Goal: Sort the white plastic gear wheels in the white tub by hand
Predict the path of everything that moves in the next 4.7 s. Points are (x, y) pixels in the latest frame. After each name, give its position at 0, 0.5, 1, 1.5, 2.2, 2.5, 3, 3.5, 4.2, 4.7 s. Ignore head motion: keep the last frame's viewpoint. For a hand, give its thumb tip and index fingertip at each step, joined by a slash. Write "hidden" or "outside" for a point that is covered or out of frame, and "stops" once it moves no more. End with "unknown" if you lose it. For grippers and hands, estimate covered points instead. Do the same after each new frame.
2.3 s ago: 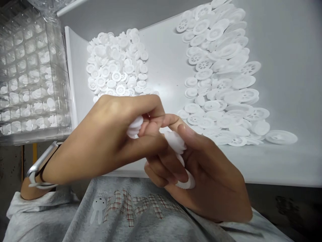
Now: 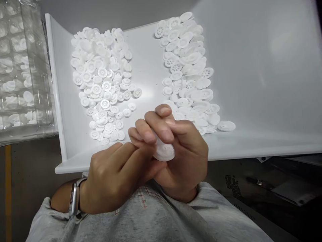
stack of white plastic gears: (164, 149) (167, 148) (176, 156) (179, 161) (163, 135) (161, 134) (159, 134) stops
left hand: (157, 156)/(154, 150) (162, 159)/(155, 155) (153, 161)/(167, 151) (150, 165)/(167, 154) (146, 150)/(150, 140) (144, 149)/(147, 140) (145, 148)/(146, 140) (146, 150)/(147, 141) (146, 149)/(143, 142) (151, 147)/(146, 145)
right hand: (165, 119)/(172, 111) (166, 122)/(172, 99) (170, 130)/(187, 109) (182, 126)/(199, 131) (163, 105)/(169, 118) (168, 98)/(166, 103) (168, 119)/(164, 101) (158, 118)/(163, 102) (169, 111)/(162, 112) (171, 101)/(161, 115)

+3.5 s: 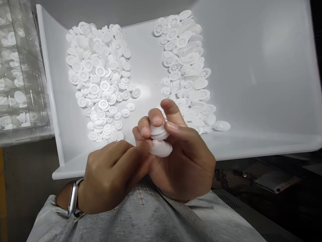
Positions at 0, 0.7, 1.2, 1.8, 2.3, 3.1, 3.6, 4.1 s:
stack of white plastic gears: (160, 141) (158, 139) (161, 140) (138, 139) hidden hidden outside hidden
handful of white plastic gear wheels: hidden hidden hidden hidden (105, 164) hidden hidden (81, 163)
left hand: (147, 155)/(148, 145) (147, 154)/(145, 146) (153, 152)/(147, 149) (131, 152)/(129, 157) (112, 172)/(125, 158) (95, 145)/(104, 136) (121, 160)/(134, 152) (83, 160)/(100, 156)
right hand: (162, 123)/(167, 106) (174, 116)/(167, 118) (177, 107)/(166, 122) (129, 110)/(131, 124) (6, 54)/(40, 80) (4, 59)/(6, 56) (7, 51)/(6, 51) (11, 52)/(14, 55)

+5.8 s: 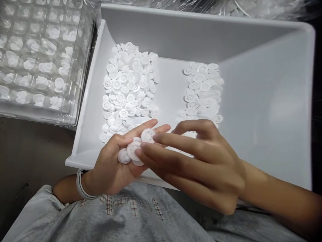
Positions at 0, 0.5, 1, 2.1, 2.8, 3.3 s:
handful of white plastic gear wheels: (137, 148) (133, 139) (133, 139) (138, 134) (137, 134) (140, 137)
left hand: (137, 134)/(157, 120) (122, 127)/(141, 110) (126, 129)/(142, 110) (137, 123)/(144, 108) (136, 127)/(146, 111) (132, 127)/(145, 110)
right hand: (150, 158)/(149, 165) (181, 138)/(159, 140) (183, 156)/(163, 148) unknown

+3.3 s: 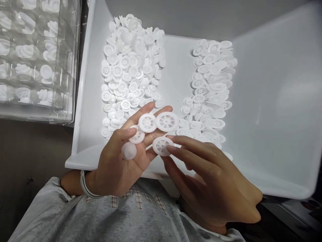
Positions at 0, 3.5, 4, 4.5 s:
handful of white plastic gear wheels: (149, 134) (144, 139) (151, 143) (154, 144)
left hand: (141, 123)/(155, 100) (126, 120)/(153, 99) (146, 130)/(167, 103) (153, 130)/(168, 110)
right hand: (165, 151)/(161, 148) (145, 169)/(143, 157) unknown

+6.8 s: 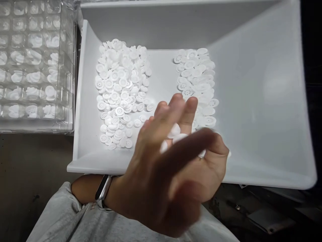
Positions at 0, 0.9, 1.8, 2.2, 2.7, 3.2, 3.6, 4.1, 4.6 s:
handful of white plastic gear wheels: hidden (179, 149) (184, 146) (177, 149) (184, 155) (180, 159) stops
white plastic gear wheel: hidden (180, 130) (179, 126) (174, 130) (179, 134) (201, 160) (196, 147) (193, 144) (194, 141)
left hand: (192, 155)/(198, 98) (167, 170)/(150, 123) (132, 158)/(161, 123) (170, 137)/(181, 123) (179, 143)/(181, 129) (193, 166)/(204, 151) (195, 159)/(192, 141) (194, 156)/(195, 136) (194, 158)/(193, 134)

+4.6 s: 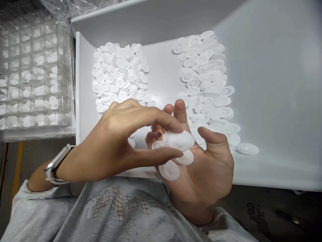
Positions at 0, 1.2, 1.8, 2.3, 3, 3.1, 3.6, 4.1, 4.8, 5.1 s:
handful of white plastic gear wheels: (172, 159) (186, 160) (187, 164) (185, 160) (178, 150) (178, 148) (183, 162) (145, 155) (147, 154) (145, 150)
left hand: (179, 158)/(177, 133) (174, 166)/(163, 145) (180, 147)/(185, 133) (181, 148)/(192, 126) (157, 168)/(175, 163) (160, 171)/(180, 159) (137, 153)/(168, 120) (134, 132)/(160, 111) (135, 129)/(161, 113) (132, 129)/(155, 112)
right hand: (195, 120)/(179, 103) (230, 127)/(209, 95) (221, 124)/(183, 102) (222, 123)/(188, 99) (217, 125)/(194, 98) (217, 125)/(196, 98) (187, 144)/(183, 120) unknown

